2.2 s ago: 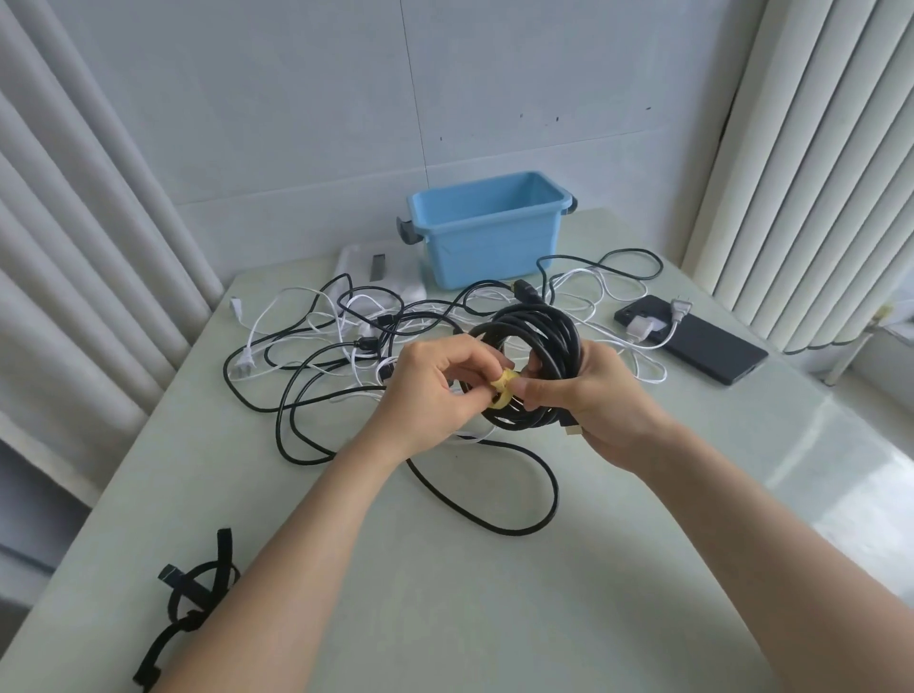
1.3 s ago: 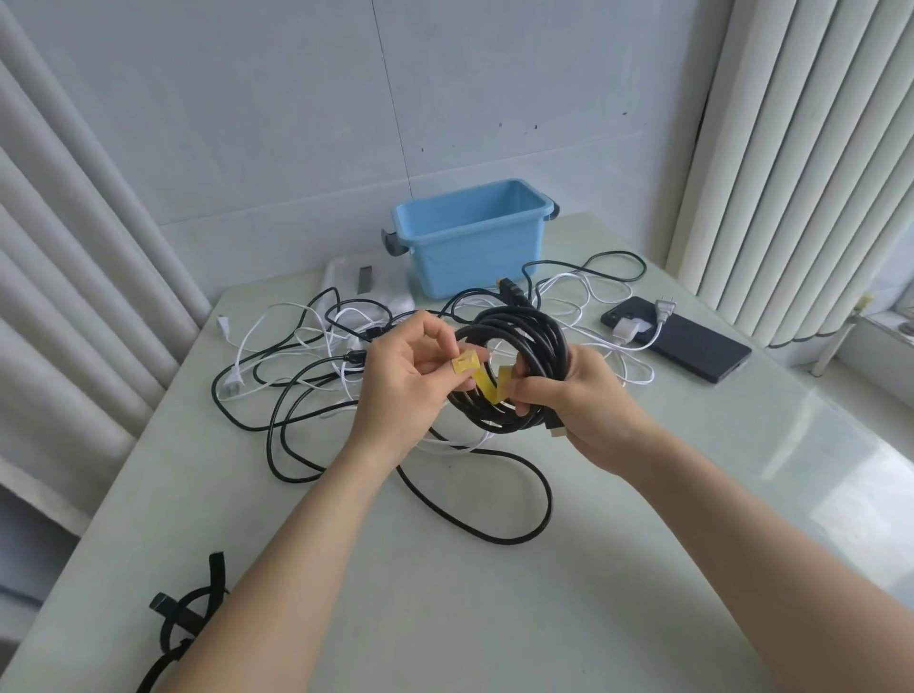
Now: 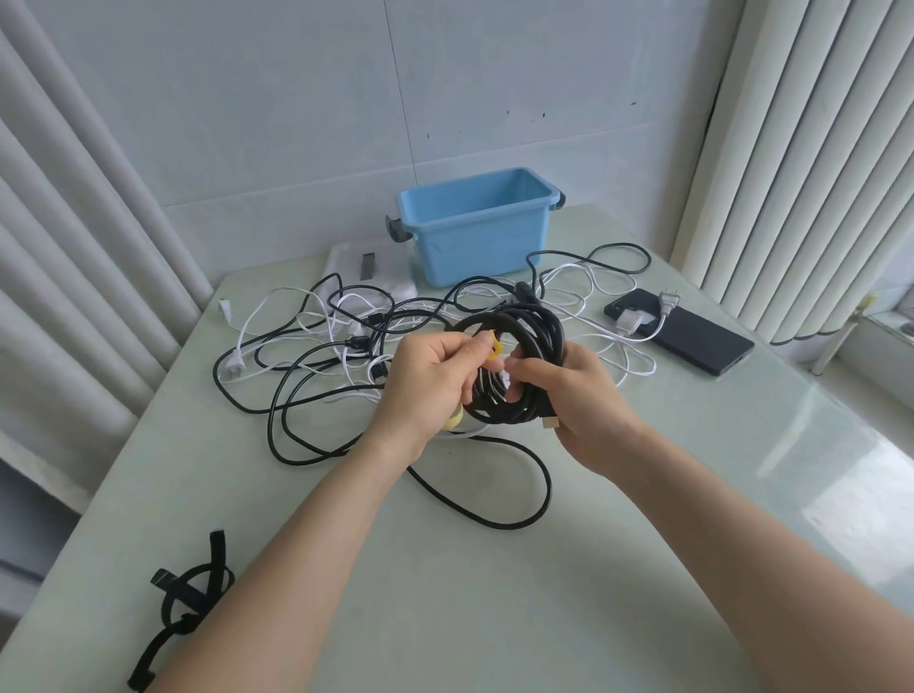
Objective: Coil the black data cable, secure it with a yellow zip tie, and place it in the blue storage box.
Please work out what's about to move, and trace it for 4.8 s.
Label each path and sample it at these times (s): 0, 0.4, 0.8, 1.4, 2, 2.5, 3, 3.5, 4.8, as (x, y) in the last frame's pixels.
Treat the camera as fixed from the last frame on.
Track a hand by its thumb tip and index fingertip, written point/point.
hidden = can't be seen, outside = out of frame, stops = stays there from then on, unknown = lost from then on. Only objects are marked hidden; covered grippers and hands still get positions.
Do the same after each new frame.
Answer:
thick black coiled cable: (510, 363) (496, 340) (494, 343) (495, 355) (495, 351) (500, 355) (508, 370) (485, 395) (474, 390)
yellow cable tie: (486, 360) (464, 422) (495, 383) (469, 375) (472, 376) (472, 379) (483, 353) (464, 369) (470, 381)
left hand: (489, 336)/(500, 371) (479, 363)/(496, 372) (507, 354)/(504, 369) (492, 338)/(496, 352) (488, 341)/(496, 361) (463, 374)/(478, 367) (497, 374)/(510, 369) (474, 338)/(488, 349) (473, 409)/(477, 380)
right hand: (504, 368)/(509, 370) (489, 380)/(495, 359) (493, 388)/(487, 324) (494, 383)/(485, 332) (484, 380)/(487, 340) (501, 371)/(491, 347) (495, 382)/(486, 365) (482, 410)/(474, 373) (476, 400)/(478, 377)

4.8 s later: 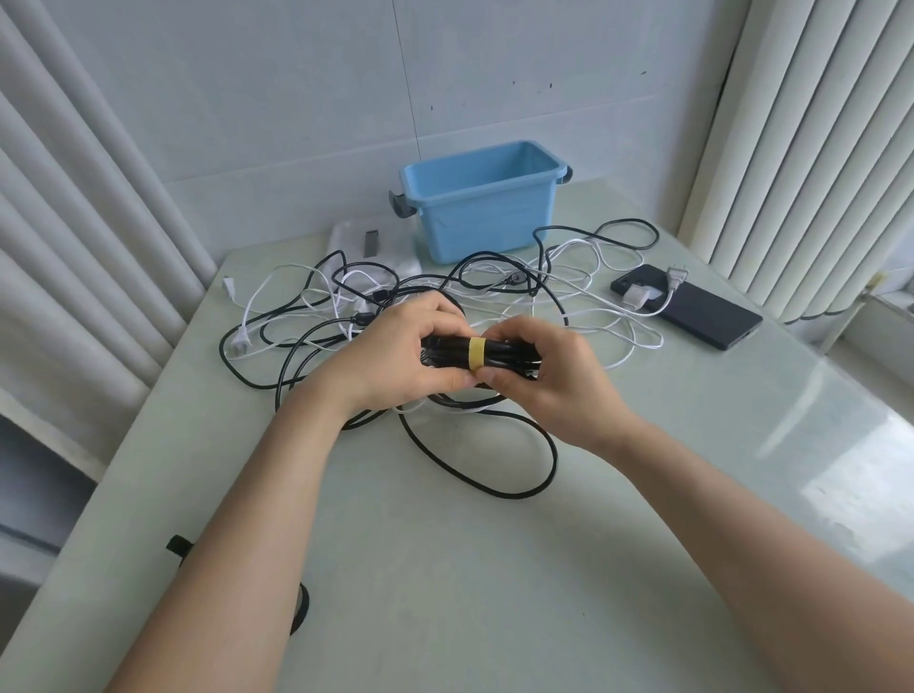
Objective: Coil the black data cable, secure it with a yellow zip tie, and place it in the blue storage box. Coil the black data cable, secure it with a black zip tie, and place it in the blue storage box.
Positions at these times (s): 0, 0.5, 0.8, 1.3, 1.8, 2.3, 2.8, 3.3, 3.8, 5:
thick black coiled cable: (481, 360) (480, 368) (469, 388) (447, 325) (470, 240) (483, 117) (500, 128) (458, 192) (460, 181) (460, 181)
yellow cable tie: (477, 353) (484, 338) (473, 332) (419, 271) (420, 222) (450, 122) (470, 138) hidden hidden hidden
black USB extension cable: (427, 449) (427, 449) (427, 449) (427, 449) (427, 449) (427, 449) (427, 449) (427, 449) (427, 449) (464, 274)
left hand: (479, 380)/(484, 352) (496, 376)/(490, 331) (489, 356)/(481, 302) (436, 278)/(433, 305) (440, 215)/(451, 217) (448, 101)/(460, 117) (446, 227)/(454, 223) (441, 233)/(455, 230) (433, 216)/(442, 175) (436, 380)/(437, 366)
right hand: (483, 372)/(485, 349) (487, 346)/(484, 325) (474, 352)/(468, 311) (469, 354)/(495, 296) (502, 263)/(502, 252) (507, 137)/(507, 144) (522, 141)/(523, 144) (472, 203)/(482, 206) (483, 150)/(481, 150) (563, 56)/(552, 75)

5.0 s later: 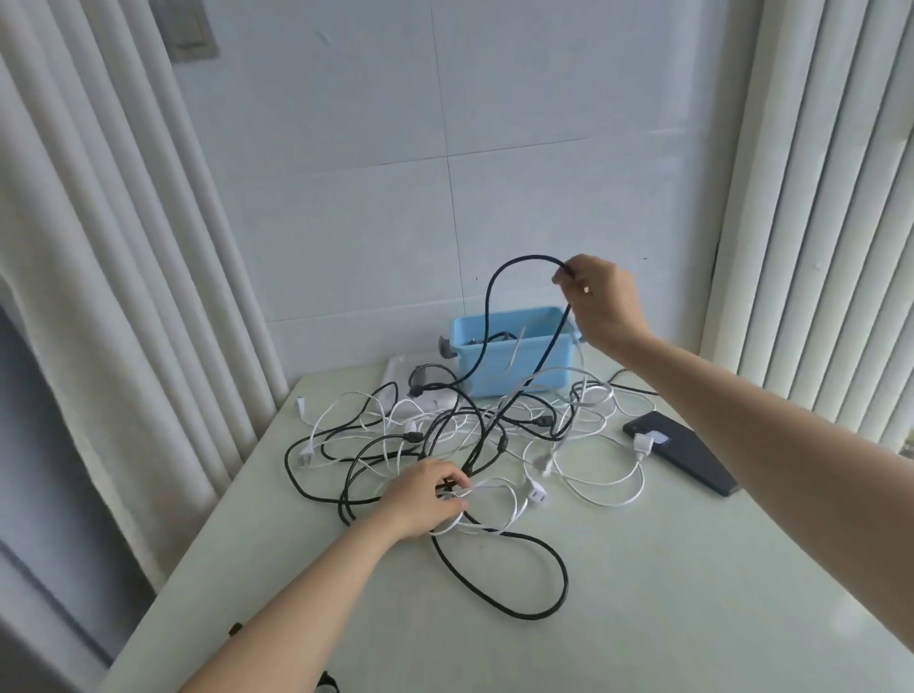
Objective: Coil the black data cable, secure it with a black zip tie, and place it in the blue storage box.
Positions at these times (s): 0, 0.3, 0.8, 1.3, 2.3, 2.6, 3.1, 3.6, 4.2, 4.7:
black USB extension cable: (493, 421) (504, 410) (534, 410) (499, 394) (500, 351) (504, 358) (522, 368) (576, 396) (559, 392) (551, 420)
white charging cable: (471, 503) (466, 496) (464, 499) (472, 487) (493, 478) (489, 481) (496, 483) (462, 468) (421, 486) (421, 486)
left hand: (466, 502)/(468, 490) (450, 496)/(443, 487) (508, 376)/(473, 315) (516, 392)/(488, 417) (423, 126)/(435, 171) (505, 244)/(477, 235) (521, 396)/(528, 408) (369, 441)/(363, 442) (510, 377)/(513, 378) (497, 412)/(510, 429)
right hand: (567, 275)/(560, 284) (621, 212)/(602, 220) (583, 207)/(569, 223) (624, 175)/(608, 191) (469, 288)/(492, 285) (482, 239)/(488, 264) (504, 206)/(518, 232) (585, 199)/(584, 225) (632, 170)/(611, 191) (621, 277)/(614, 286)

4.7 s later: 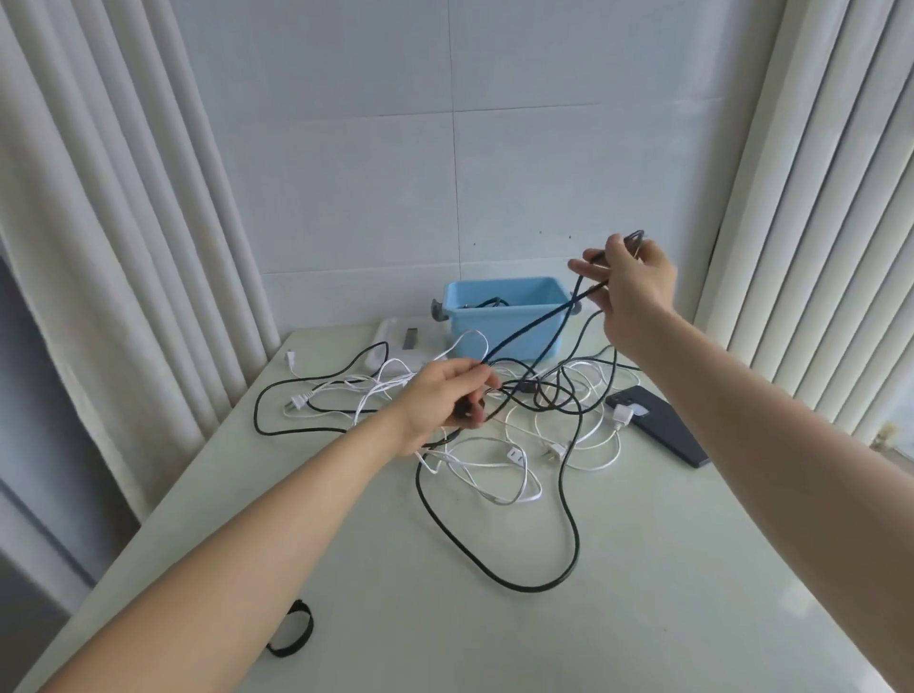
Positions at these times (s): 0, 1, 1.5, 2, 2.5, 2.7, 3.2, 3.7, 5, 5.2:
black USB extension cable: (536, 386) (503, 497) (505, 493) (481, 443) (488, 455) (527, 444) (512, 399) (471, 388) (496, 424) (478, 395)
left hand: (482, 370)/(493, 388) (310, 516)/(318, 493) (400, 479)/(384, 516) (221, 354)/(249, 349) (445, 371)/(456, 396) (462, 383)/(473, 411) (403, 321)/(414, 329) (279, 297)/(290, 304) (464, 363)/(494, 369) (445, 346)/(462, 343)
right hand: (615, 244)/(607, 253) (411, 475)/(408, 496) (413, 483)/(426, 484) (431, 423)/(436, 430) (456, 412)/(468, 422) (484, 350)/(498, 354) (506, 362)/(522, 373) (520, 374)/(519, 374) (510, 345)/(499, 355) (483, 354)/(458, 376)

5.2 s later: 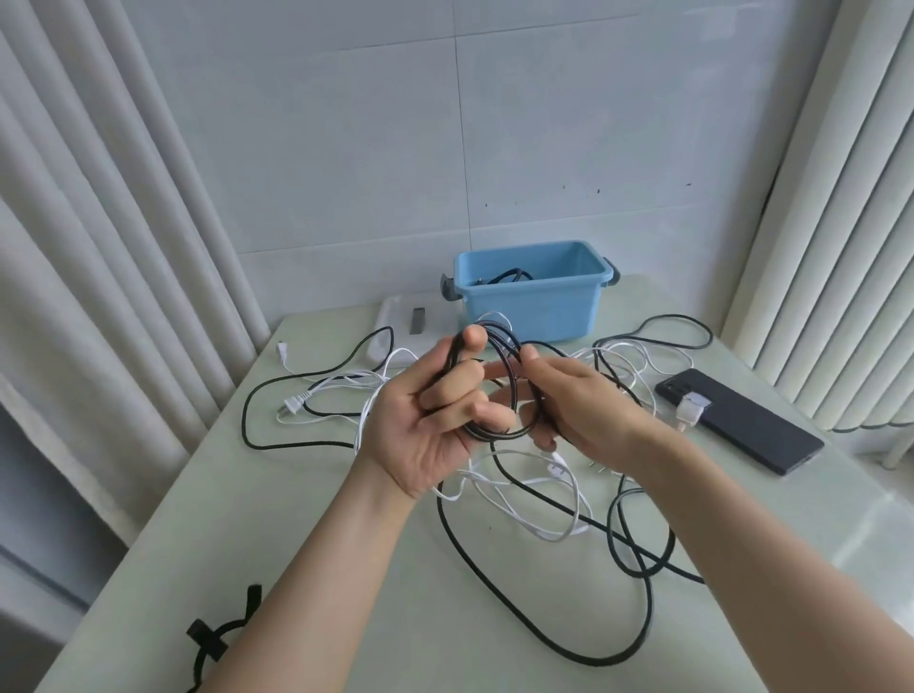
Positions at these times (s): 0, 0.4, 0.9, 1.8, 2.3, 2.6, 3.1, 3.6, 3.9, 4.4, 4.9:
black USB extension cable: (514, 407) (510, 415) (457, 367) (469, 405) (494, 406) (451, 359) (348, 360) (403, 387) (470, 401) (405, 330) (395, 365)
left hand: (469, 347)/(492, 343) (481, 358)/(515, 383) (348, 304)/(365, 313) (477, 361)/(489, 376) (495, 370)/(497, 401) (406, 307)/(401, 326) (261, 310)/(280, 313) (428, 357)/(436, 382) (474, 381)/(471, 418) (350, 289)/(373, 304) (400, 317)/(427, 308)
right hand: (516, 351)/(485, 380) (521, 366)/(550, 395) (545, 379)/(543, 380) (498, 398)/(484, 402) (550, 309)/(575, 341) (551, 351)/(576, 369) (519, 424)/(505, 437) (488, 404)/(511, 419) (546, 325)/(570, 341) (563, 358)/(534, 348) (453, 458)/(479, 472)

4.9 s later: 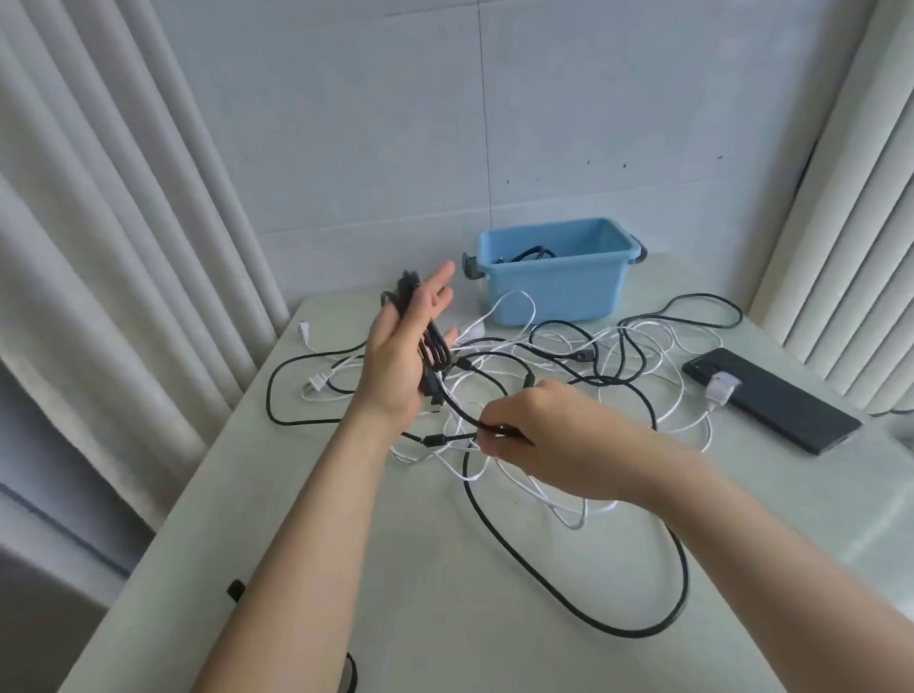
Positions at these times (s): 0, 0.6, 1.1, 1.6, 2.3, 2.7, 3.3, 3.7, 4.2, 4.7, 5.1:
black USB extension cable: (426, 340) (542, 368) (397, 309) (463, 334) (470, 309) (377, 310) (526, 386) (416, 296) (374, 300) (537, 360) (410, 284)
left hand: (429, 293)/(456, 284) (523, 316)/(533, 348) (346, 260)/(371, 274) (504, 337)/(515, 325) (419, 246)/(441, 279) (411, 279)/(409, 263) (508, 321)/(524, 378) (366, 249)/(391, 259) (428, 290)/(447, 298) (514, 307)/(519, 363) (337, 230)/(375, 255)
right hand: (485, 433)/(510, 447) (576, 333)/(596, 346) (553, 388)/(563, 404) (497, 413)/(502, 412) (557, 354)/(576, 369) (492, 434)/(499, 432) (581, 308)/(594, 327) (517, 386)/(518, 391) (519, 390)/(527, 413) (567, 301)/(580, 322) (523, 392)/(532, 403)

